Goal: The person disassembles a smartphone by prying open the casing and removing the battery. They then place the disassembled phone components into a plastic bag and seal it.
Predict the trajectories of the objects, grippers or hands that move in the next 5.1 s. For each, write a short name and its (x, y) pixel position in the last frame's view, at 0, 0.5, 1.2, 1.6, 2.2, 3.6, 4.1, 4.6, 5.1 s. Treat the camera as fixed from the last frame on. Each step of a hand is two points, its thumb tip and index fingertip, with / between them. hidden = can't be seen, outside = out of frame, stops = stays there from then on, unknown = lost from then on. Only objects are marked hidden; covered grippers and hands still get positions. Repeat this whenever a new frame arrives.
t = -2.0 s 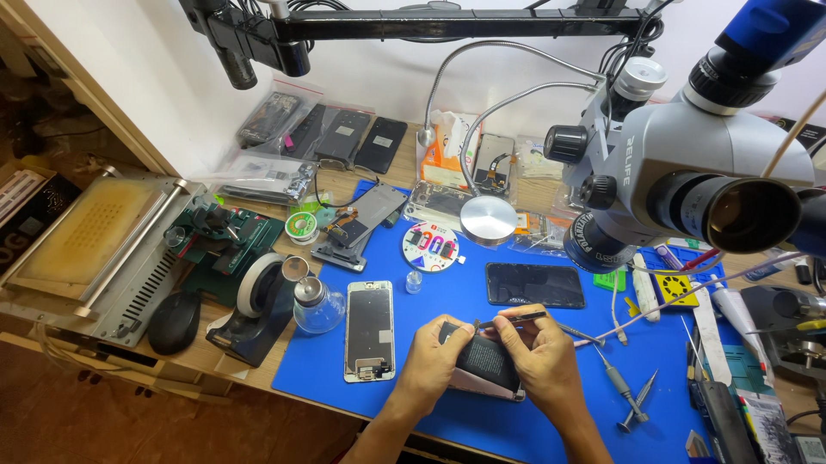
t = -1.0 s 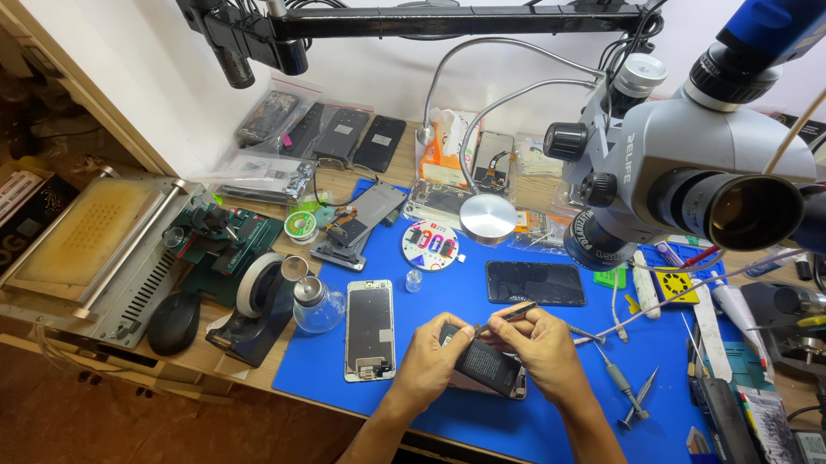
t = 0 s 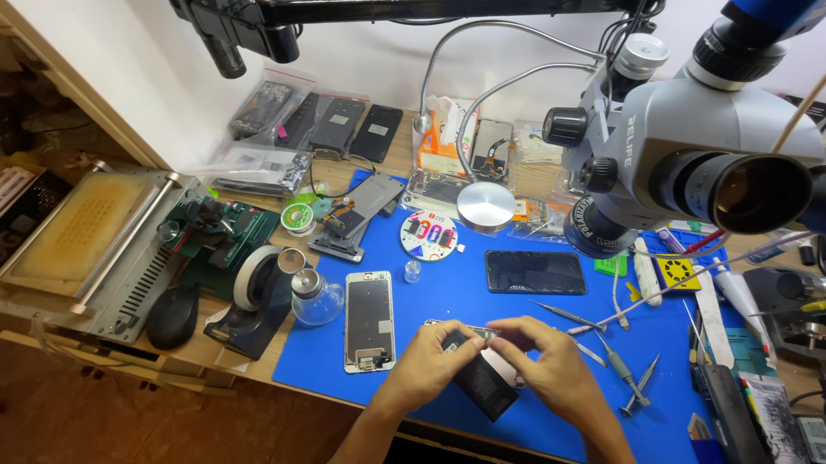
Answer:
black phone battery: (483, 383) (476, 339) (473, 291) (465, 295) stops
rose gold phone housing: (498, 362) (498, 362) (498, 362) (498, 362) (469, 360) (473, 352) (479, 356) (484, 360) (484, 363)
left hand: (483, 338)/(482, 349) (459, 312)/(464, 298) (451, 312)/(449, 308) (454, 311)/(449, 310) (442, 309)/(439, 312) (434, 318)/(436, 325) (444, 334)/(443, 342) (455, 349)/(451, 349) (460, 351)/(454, 351)
right hand: (490, 344)/(483, 330) (499, 350)/(497, 356) (506, 302)/(501, 307) (498, 302)/(494, 301) (527, 329)/(522, 321) (504, 365)/(511, 322) (519, 383)/(514, 363) (511, 396)/(508, 357) (509, 370)/(510, 363)

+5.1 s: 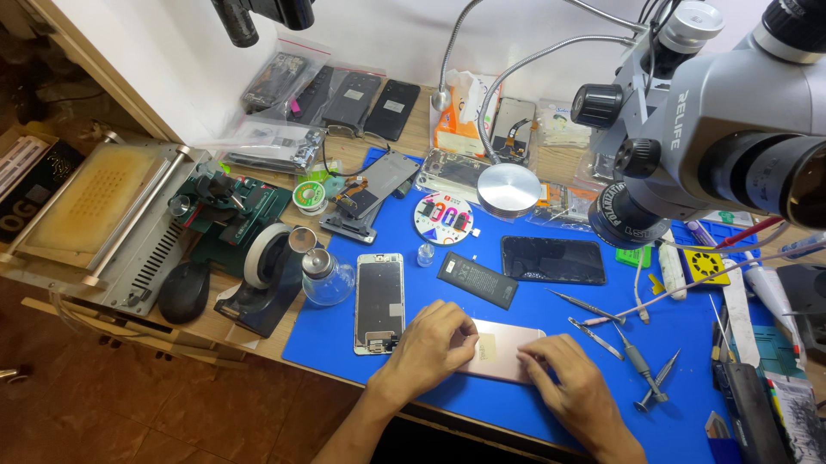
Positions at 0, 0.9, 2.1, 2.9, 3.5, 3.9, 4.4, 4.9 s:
left hand: (472, 339)/(465, 339) (468, 327)/(463, 330) (468, 330)/(465, 333) (467, 331)/(464, 334) (467, 331)/(463, 336) (469, 332)/(465, 335) (486, 343)/(482, 342) (486, 345)/(484, 344)
right hand: (522, 361)/(522, 353) (491, 342)/(497, 340) (491, 345)/(496, 337) (493, 335)/(500, 339) (489, 343)/(493, 342) (493, 343)/(496, 346) (498, 357)/(497, 359) (499, 356)/(498, 358)

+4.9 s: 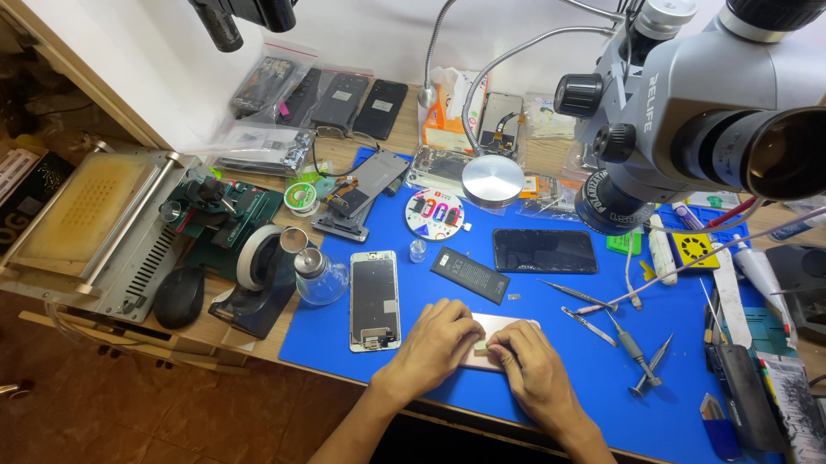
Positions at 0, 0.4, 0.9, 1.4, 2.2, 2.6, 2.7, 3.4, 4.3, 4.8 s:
left hand: (480, 337)/(478, 336) (480, 351)/(475, 342) (478, 345)/(473, 343) (480, 345)/(475, 348) (478, 339)/(477, 336) (480, 331)/(475, 331) (482, 332)/(475, 329) (474, 360)/(478, 325) (474, 355)/(471, 354) (346, 283)/(359, 284)
right hand: (493, 347)/(493, 349) (493, 343)/(491, 345) (516, 301)/(512, 297) (492, 329)/(494, 334) (490, 343)/(478, 330) (495, 335)/(489, 326) (498, 334)/(490, 325) (479, 381)/(482, 328) (480, 381)/(483, 327) (395, 277)/(384, 253)

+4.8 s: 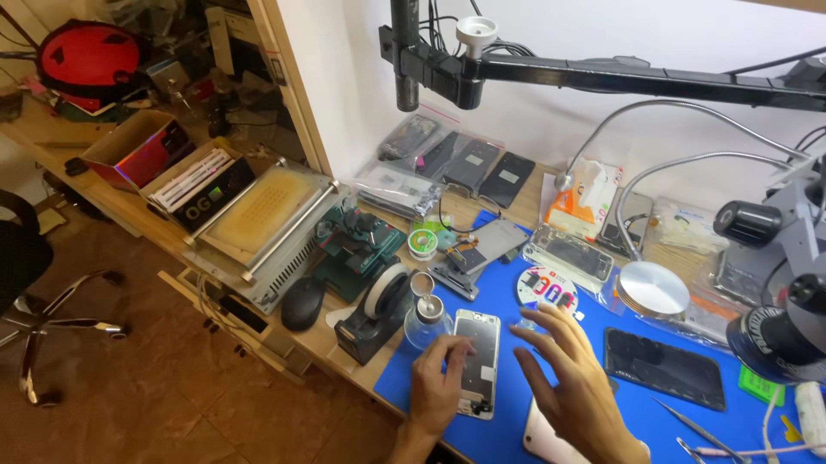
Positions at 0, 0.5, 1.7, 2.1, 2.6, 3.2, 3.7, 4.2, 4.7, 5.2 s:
clear zip plastic bag: hidden hidden (565, 437) (548, 459) outside outside outside outside (575, 462) (535, 446)
left hand: (464, 345)/(472, 348) (462, 348)/(468, 353) (549, 426)/(564, 429) (521, 402)/(533, 397) (574, 436)/(590, 433) (559, 422)/(556, 421) (576, 441)/(571, 435) (577, 440)/(570, 435) (585, 450)/(579, 416) (533, 409)/(534, 382)
right hand: (517, 355)/(511, 329) (390, 219)/(394, 198) (637, 436)/(592, 458) (625, 436)/(612, 414) (580, 441)/(589, 442) (607, 444)/(626, 433) (609, 456)/(619, 459) (601, 449)/(608, 454) (603, 458)/(594, 415) (626, 402)/(625, 378)

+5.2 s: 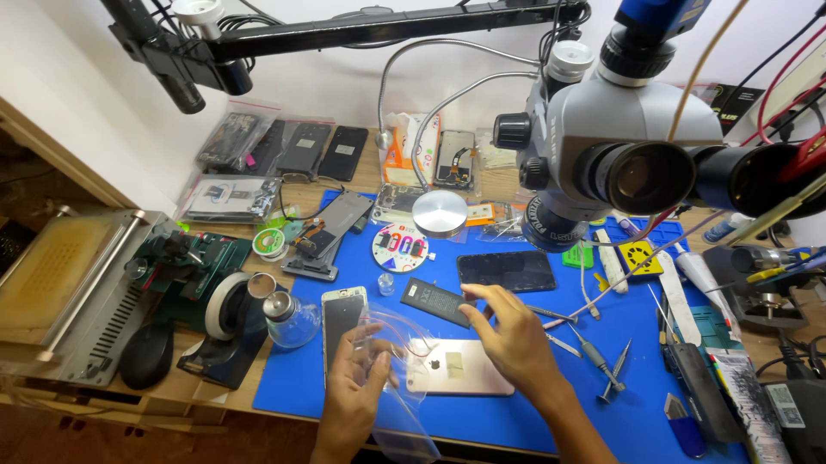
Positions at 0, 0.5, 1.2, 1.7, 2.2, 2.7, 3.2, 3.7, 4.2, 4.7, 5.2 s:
black phone battery: (436, 302) (441, 302) (449, 355) (390, 353) (375, 353) (401, 364) (403, 353) (426, 352) (427, 353) (410, 351) (426, 355)
rose gold phone housing: (458, 367) (458, 367) (458, 367) (452, 368) (455, 368) (527, 331) (564, 369) (554, 396) (510, 386) (474, 374) (454, 373)
clear zip plastic bag: (399, 384) (380, 393) (409, 406) (386, 372) (373, 353) (392, 355) (423, 358) (446, 364) (437, 369) (428, 378) (401, 413)
left hand: (387, 353)/(386, 329) (380, 354)/(389, 364) (414, 361)/(428, 346) (366, 343)/(370, 321) (355, 334)/(364, 312) (380, 320)/(405, 312) (467, 367)/(463, 363) (508, 418)/(504, 357) (513, 415)/(508, 364) (518, 417)/(508, 364) (497, 408)/(487, 360)
right hand: (465, 311)/(461, 291) (452, 306)/(452, 295) (462, 326)/(463, 313) (459, 366)/(460, 331) (462, 377)/(471, 357) (527, 354)/(530, 301) (570, 407)/(562, 343) (560, 433)/(560, 368) (521, 413)/(522, 361) (538, 387)/(537, 345) (513, 378)/(503, 351)

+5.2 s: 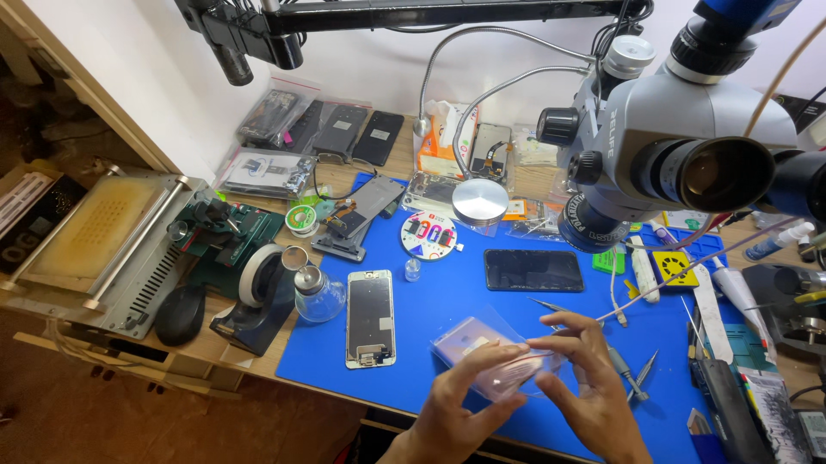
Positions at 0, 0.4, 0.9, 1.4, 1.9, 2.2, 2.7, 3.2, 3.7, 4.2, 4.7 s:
black phone battery: (455, 340) (467, 345) (482, 351) (477, 357) (472, 357) (472, 357) (472, 357) (472, 357) (463, 358) (461, 362) hidden
rose gold phone housing: (487, 357) (488, 373) (496, 355) (496, 361) (487, 364) (487, 364) (487, 364) (487, 364) (474, 357) (471, 362) (438, 347)
white-framed phone screen assembly: (369, 320) (369, 320) (369, 320) (369, 320) (376, 314) (373, 323) (500, 357) (558, 344) (593, 349) (602, 352) (587, 348)
clear zip plastic bag: (497, 357) (488, 379) (490, 356) (489, 364) (497, 366) (465, 347) (465, 347) (465, 347) (492, 352) (490, 357) (458, 341)
left hand: (522, 399)/(516, 350) (441, 327)/(485, 318) (473, 332)/(475, 313) (406, 327)/(367, 307) (395, 340)/(355, 308) (388, 359)/(346, 321) (495, 411)/(469, 343) (493, 378)/(465, 326) (466, 392)/(458, 318) (462, 399)/(460, 325) (428, 330)/(439, 336)
right hand: (538, 373)/(529, 345) (515, 358)/(527, 351) (563, 319)/(574, 323) (560, 345)/(562, 326) (552, 356)/(560, 341) (539, 366)/(546, 341) (574, 356)/(531, 334) (581, 355)/(576, 341) (642, 346)/(590, 329) (655, 351)/(591, 338) (634, 365)/(587, 333)

